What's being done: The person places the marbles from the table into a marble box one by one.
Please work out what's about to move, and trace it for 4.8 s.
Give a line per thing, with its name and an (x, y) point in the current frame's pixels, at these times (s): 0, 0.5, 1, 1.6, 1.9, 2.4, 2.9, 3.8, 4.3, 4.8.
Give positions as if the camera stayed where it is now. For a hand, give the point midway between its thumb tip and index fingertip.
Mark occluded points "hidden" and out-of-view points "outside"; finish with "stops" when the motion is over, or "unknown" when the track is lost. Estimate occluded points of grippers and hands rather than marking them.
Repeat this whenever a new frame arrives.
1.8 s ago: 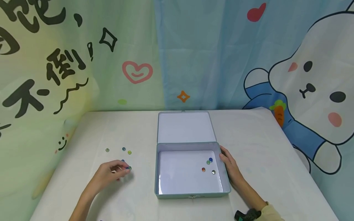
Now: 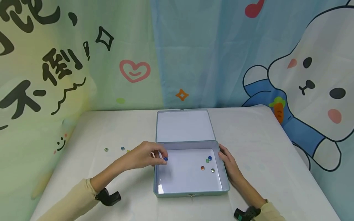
dark blue marble: (166, 159) (193, 150) (211, 152) (206, 157) (204, 159) (201, 163) stops
left hand: (171, 160) (196, 151) (214, 153) (208, 160) (207, 160) (206, 156) (158, 135) (112, 148) stops

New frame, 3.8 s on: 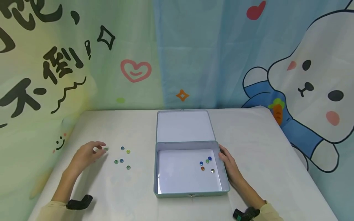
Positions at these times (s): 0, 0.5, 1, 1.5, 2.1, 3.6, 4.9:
clear grey-green marble: (106, 149) (106, 149) (107, 148) (108, 149) (123, 156) (171, 151) hidden
left hand: (112, 147) (114, 150) (115, 147) (116, 149) (130, 157) (175, 154) (201, 160)

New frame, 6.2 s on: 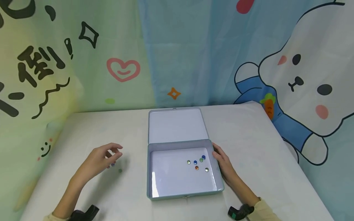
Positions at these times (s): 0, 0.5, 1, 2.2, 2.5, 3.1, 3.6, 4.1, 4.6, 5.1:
green glass marble: hidden hidden (108, 165) (108, 163) (114, 169) (114, 176) (112, 181) (114, 188) (118, 191) (135, 176)
left hand: (129, 150) (114, 160) (116, 165) (117, 163) (122, 168) (122, 176) (120, 181) (120, 187) (125, 190) (141, 177)

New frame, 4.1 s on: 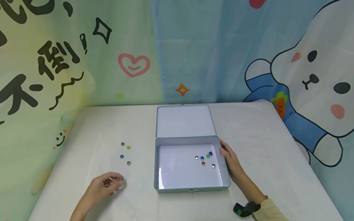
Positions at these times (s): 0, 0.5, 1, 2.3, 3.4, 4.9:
green glass marble: (122, 179) (126, 182) (143, 169) hidden (206, 154) (206, 154)
left hand: (128, 179) (133, 182) (149, 170) (209, 154) (160, 140) (130, 158)

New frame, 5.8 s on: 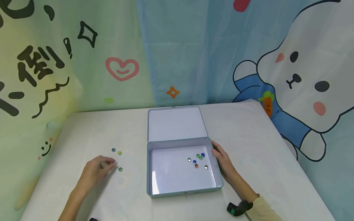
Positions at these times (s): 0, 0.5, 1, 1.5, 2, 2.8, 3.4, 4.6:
light blue glass marble: (116, 161) (128, 156) (148, 151) (178, 143) (198, 149) (199, 152) stops
left hand: (122, 162) (136, 158) (156, 154) (183, 146) (204, 151) (206, 152) (182, 137) (128, 168)

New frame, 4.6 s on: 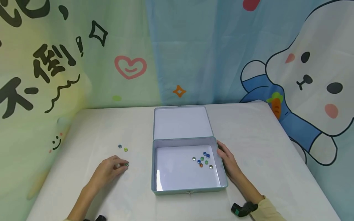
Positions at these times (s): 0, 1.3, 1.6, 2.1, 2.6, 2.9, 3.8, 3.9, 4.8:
teal-green glass marble: (127, 165) (145, 157) (164, 152) (198, 148) hidden hidden (201, 155) stops
left hand: (133, 165) (151, 158) (169, 153) (202, 149) (206, 152) (205, 154) (192, 135) (172, 129) (125, 146)

